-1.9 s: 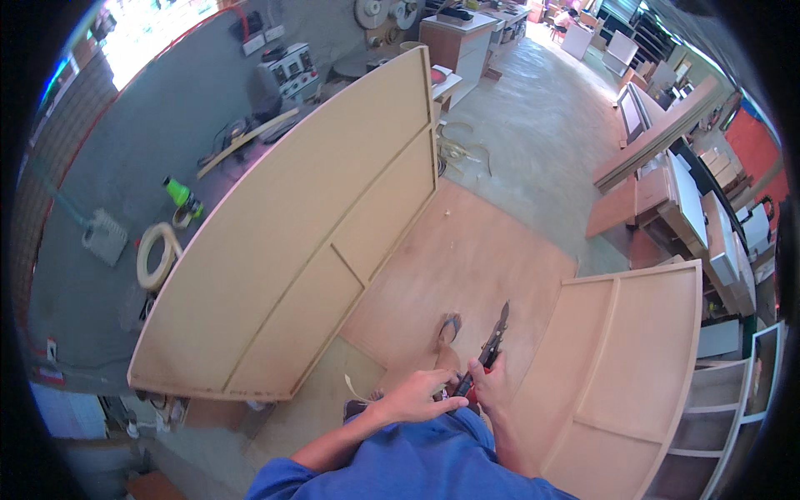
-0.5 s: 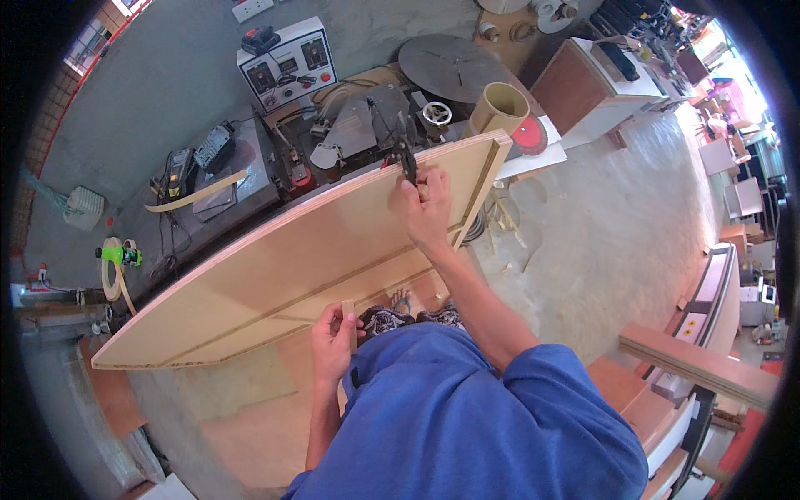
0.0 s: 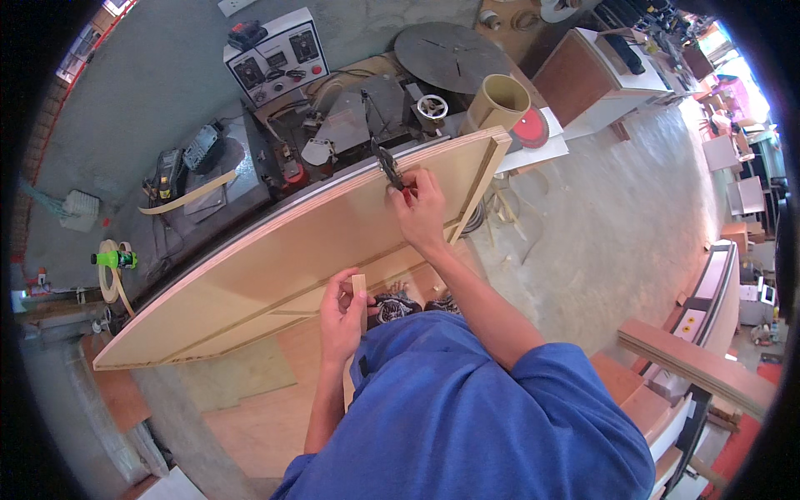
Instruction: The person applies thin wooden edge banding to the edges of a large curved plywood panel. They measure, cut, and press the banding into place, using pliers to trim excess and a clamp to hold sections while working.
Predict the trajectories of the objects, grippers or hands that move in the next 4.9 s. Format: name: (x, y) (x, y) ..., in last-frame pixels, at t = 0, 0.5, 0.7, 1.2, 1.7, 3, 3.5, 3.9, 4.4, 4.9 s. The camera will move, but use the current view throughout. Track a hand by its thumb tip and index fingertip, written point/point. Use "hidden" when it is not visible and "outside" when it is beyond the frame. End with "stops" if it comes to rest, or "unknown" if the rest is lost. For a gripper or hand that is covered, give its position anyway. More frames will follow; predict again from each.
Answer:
thin wooden edge banding strip: (360, 296) (375, 277) (402, 282) (509, 247) (524, 233) (465, 225) (467, 224) (468, 222) (475, 216) (468, 221)
left hand: (363, 290)/(360, 274) (381, 271)/(381, 252) (396, 264)/(393, 243) (472, 241)/(460, 227) (464, 253)/(455, 253) (458, 244)/(459, 240) (459, 243)/(462, 239) (462, 241)/(465, 237) (464, 238)/(466, 233) (467, 240)/(459, 242)
right hand: (393, 188)/(404, 183) (412, 197)/(427, 183) (434, 271)/(437, 247) (531, 261)/(524, 246) (542, 236)/(529, 228) (471, 225)/(459, 231) (468, 227)/(461, 232) (472, 225)/(462, 228) (480, 216)/(468, 221) (474, 208)/(463, 213)

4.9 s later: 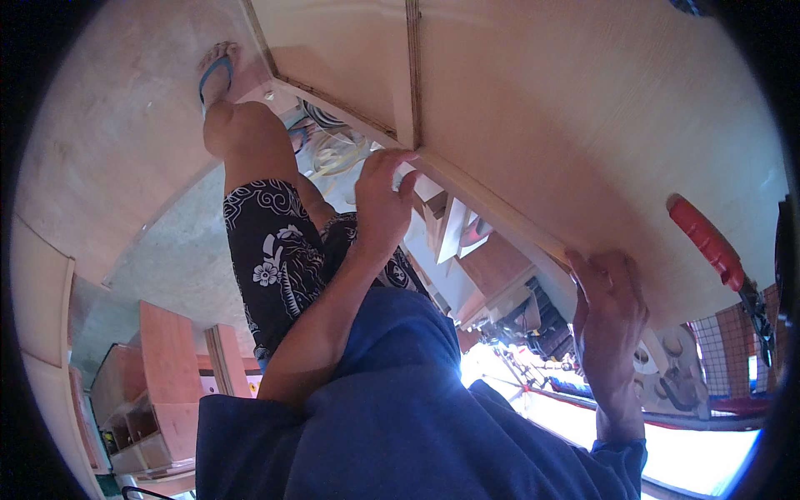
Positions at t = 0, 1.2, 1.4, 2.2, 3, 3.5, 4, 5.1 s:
thin wooden edge banding strip: (525, 230) (537, 205) (540, 211) (533, 211) (535, 208) (558, 225) (579, 242) (624, 287)
left hand: (419, 173)/(415, 156) (448, 159)/(460, 146) (463, 169)/(474, 157) (471, 170)/(477, 159) (494, 185)/(495, 176) (530, 217)/(552, 205) (551, 229)/(567, 222) (593, 278)/(618, 276)
right hand: (584, 282)/(576, 258) (586, 258)/(579, 232) (584, 260)/(579, 232) (574, 266)/(578, 232) (575, 264)/(578, 233) (589, 265)/(590, 239) (620, 296)/(623, 275) (616, 331)/(682, 313)

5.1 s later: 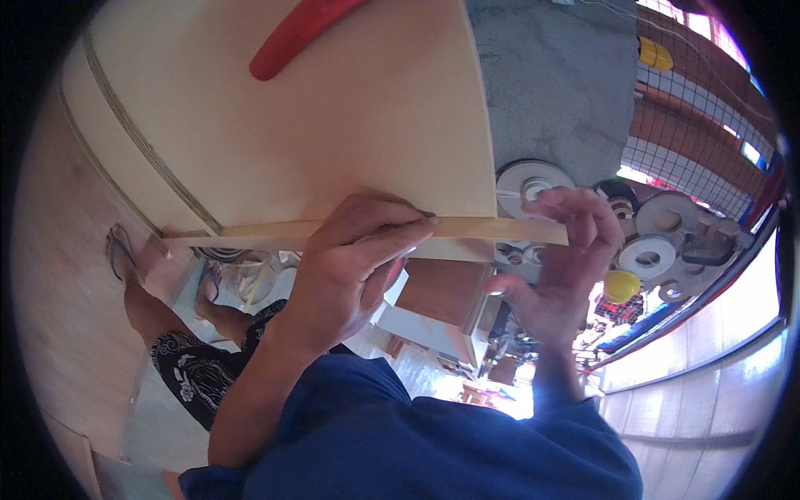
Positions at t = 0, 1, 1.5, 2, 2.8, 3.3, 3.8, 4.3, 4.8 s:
thin wooden edge banding strip: (440, 227) (440, 201) (398, 197) (327, 202) (349, 225) (346, 243) (352, 260) (339, 256) (335, 256)
left hand: (406, 250)/(427, 223) (413, 213)/(418, 201) (369, 205)/(369, 182) (275, 214)/(265, 192) (232, 235)/(240, 231) (235, 238)/(242, 236) (233, 245)/(240, 244) (231, 253)/(236, 250) (227, 251)/(232, 252)
right hand: (478, 286)/(569, 177) (430, 221)/(458, 179) (428, 211)/(453, 170) (400, 204)/(459, 154) (308, 232)/(331, 221) (305, 249)/(324, 233) (306, 270)/(319, 259) (315, 269)/(334, 252) (329, 270)/(341, 251)

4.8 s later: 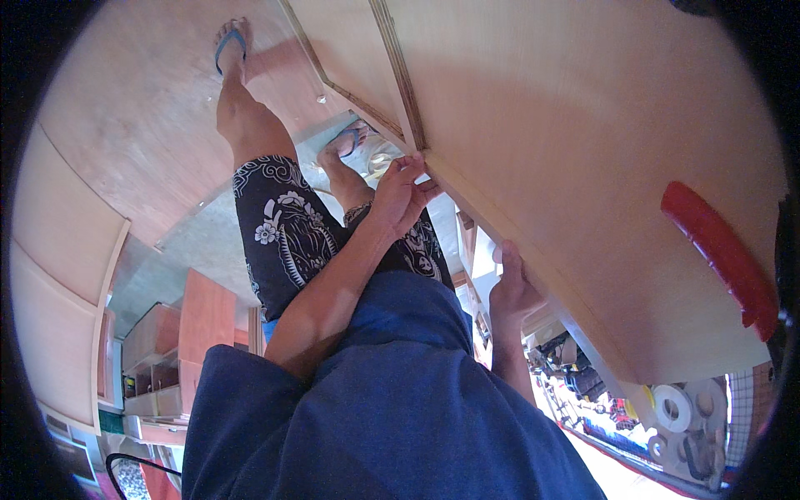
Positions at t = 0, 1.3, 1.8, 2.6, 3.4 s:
thin wooden edge banding strip: (519, 237) (560, 236) (566, 244) (602, 292) (628, 308)
left hand: (420, 155)/(423, 157) (472, 188)/(478, 172) (518, 221)/(538, 215) (590, 283)/(601, 283) (620, 324)/(625, 315)
right hand: (507, 245)/(526, 237) (541, 237)/(559, 236) (526, 236)/(543, 226) (607, 306)/(634, 297) (611, 304)/(644, 291)

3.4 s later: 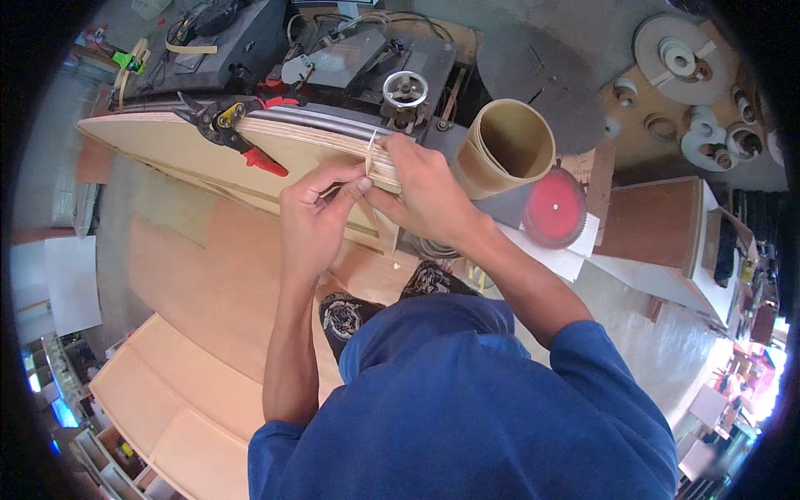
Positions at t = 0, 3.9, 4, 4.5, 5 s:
thin wooden edge banding strip: (368, 172) (389, 190) (377, 175) (367, 168) (346, 153)
left hand: (367, 184)/(367, 177) (382, 104)/(396, 46) (387, 99)/(399, 41) (363, 134)/(375, 62) (340, 133)/(348, 66)
right hand: (366, 187)/(380, 148) (397, 219)/(416, 216) (390, 214)/(409, 215) (372, 225)/(393, 225) (357, 226)/(375, 226)

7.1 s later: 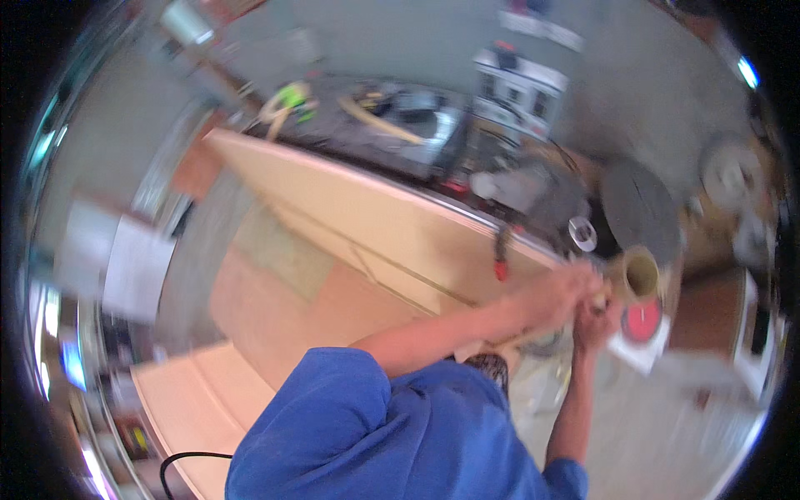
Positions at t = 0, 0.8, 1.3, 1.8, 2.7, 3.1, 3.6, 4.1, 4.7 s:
thin wooden edge banding strip: (588, 307) (554, 322) (550, 316) stops
thin wooden edge banding strip: (379, 122) (379, 122) (379, 122) (379, 122) (218, 240) (257, 284) (336, 388) (431, 354) (502, 317)
left hand: (578, 304)/(590, 292) (334, 390)/(334, 381) (265, 361)/(262, 352) (249, 345)/(249, 340) (208, 227)/(225, 214) (239, 250)/(248, 237) (298, 353)/(309, 340) (422, 338)/(427, 329) (507, 334)/(513, 332)
right hand: (588, 292)/(604, 292) (606, 297)/(629, 292) (370, 308)/(374, 308) (392, 118)/(395, 109) (231, 246)/(234, 241) (268, 348)/(275, 347) (344, 428)/(346, 428) (432, 391)/(432, 389) (490, 319)/(489, 318)

